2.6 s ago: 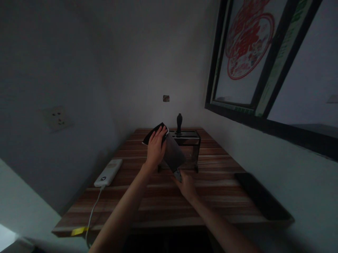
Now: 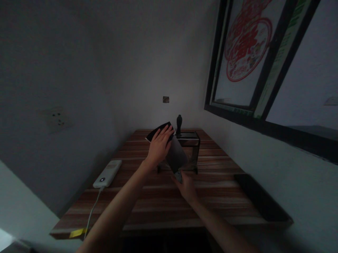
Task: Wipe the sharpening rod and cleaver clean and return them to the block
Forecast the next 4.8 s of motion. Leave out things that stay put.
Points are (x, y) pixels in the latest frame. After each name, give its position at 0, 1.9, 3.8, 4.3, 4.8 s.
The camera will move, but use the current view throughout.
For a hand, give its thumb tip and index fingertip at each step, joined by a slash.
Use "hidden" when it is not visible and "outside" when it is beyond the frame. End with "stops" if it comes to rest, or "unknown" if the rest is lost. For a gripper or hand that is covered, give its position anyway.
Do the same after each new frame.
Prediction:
steel cleaver: (175, 153) (171, 146) hidden hidden hidden
black and white sponge: (160, 132) (177, 160) (179, 160) (181, 165) (177, 159)
left hand: (170, 141)/(176, 131) (185, 174)/(192, 165) (186, 173)/(194, 164) (188, 179)/(195, 171) (185, 172)/(192, 163)

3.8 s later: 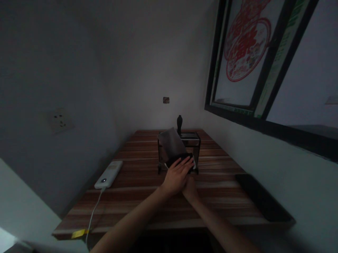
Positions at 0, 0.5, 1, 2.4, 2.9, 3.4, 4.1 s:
steel cleaver: hidden hidden hidden (171, 141) (171, 143) (170, 145) (175, 154)
black and white sponge: (180, 160) (182, 165) (178, 159) (175, 152) (181, 166) (177, 158) (159, 132)
left hand: (187, 173)/(195, 164) (189, 179)/(196, 171) (186, 172)/(193, 163) (183, 165)/(190, 155) (189, 180)/(196, 172) (185, 173)/(192, 164) (170, 139)/(174, 130)

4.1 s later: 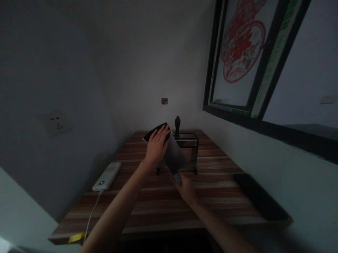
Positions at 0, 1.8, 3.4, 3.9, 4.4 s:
steel cleaver: (173, 155) (168, 145) hidden hidden hidden
black and white sponge: (157, 133) (174, 156) (178, 161) (180, 164) (175, 155)
left hand: (168, 140)/(172, 131) (181, 169)/(188, 160) (185, 174)/(192, 165) (188, 178)/(194, 170) (182, 169)/(189, 160)

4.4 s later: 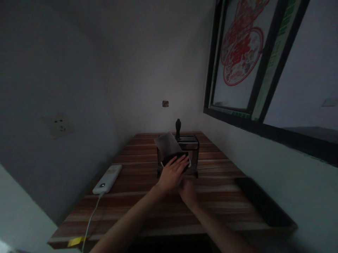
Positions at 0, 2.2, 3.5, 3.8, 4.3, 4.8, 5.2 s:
steel cleaver: hidden (171, 151) (174, 159) (166, 139) (170, 152) (170, 150) (177, 163)
black and white sponge: (175, 158) (179, 167) (157, 137) (167, 148) (179, 169) (178, 166) (166, 149)
left hand: (183, 172)/(190, 163) (187, 182)/(193, 172) (169, 146)/(172, 136) (177, 160)/(182, 150) (187, 184)/(194, 175) (185, 181)/(192, 171) (175, 161)/(181, 151)

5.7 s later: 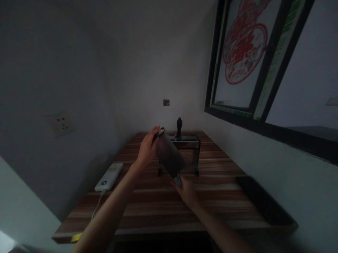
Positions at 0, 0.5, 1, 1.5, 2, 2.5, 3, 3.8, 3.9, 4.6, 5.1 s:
steel cleaver: (170, 156) (171, 156) (173, 158) (189, 150) (219, 121) (205, 109) (198, 110) (191, 115) (192, 116) (188, 125) (188, 132)
black and white sponge: (158, 134) (151, 152) (170, 179) (181, 185) (182, 191) (179, 189) stops
left hand: (159, 138)/(162, 129) (147, 145)/(148, 141) (171, 176)/(174, 176) (180, 189)/(185, 184) (179, 186)/(185, 182) (158, 161)/(156, 154) (165, 164)/(161, 154) stops
right hand: (173, 181)/(175, 179) (173, 181)/(175, 178) (173, 182)/(175, 180) (187, 175)/(189, 175) (222, 148)/(226, 144) (226, 122)/(231, 115) (223, 90)/(222, 93) (208, 92)/(207, 96) (209, 93)/(208, 97) (195, 108)/(195, 110) (192, 120)/(192, 121)

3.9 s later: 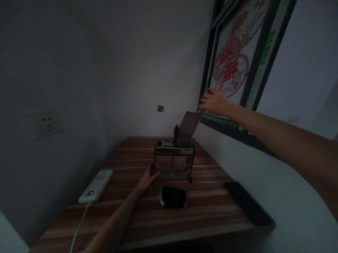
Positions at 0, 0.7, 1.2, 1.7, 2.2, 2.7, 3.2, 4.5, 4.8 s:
steel cleaver: (190, 124) (185, 133) (184, 140) (186, 140) (186, 140) (186, 141) (188, 137) stops
left hand: (159, 172)/(155, 162) (159, 171)/(155, 162) (158, 172)/(154, 162) (158, 171)/(154, 162) (159, 172)/(154, 162) (159, 173)/(154, 162) (159, 173)/(154, 162) (157, 155)/(157, 143) (157, 153)/(158, 143)
right hand: (204, 105)/(202, 108) (190, 117)/(190, 119) (187, 128)/(187, 129) (187, 133)/(187, 134) (186, 137)/(186, 138) (186, 136)/(184, 139) (188, 136)/(182, 137) (192, 155)/(188, 145) (191, 154)/(188, 145)

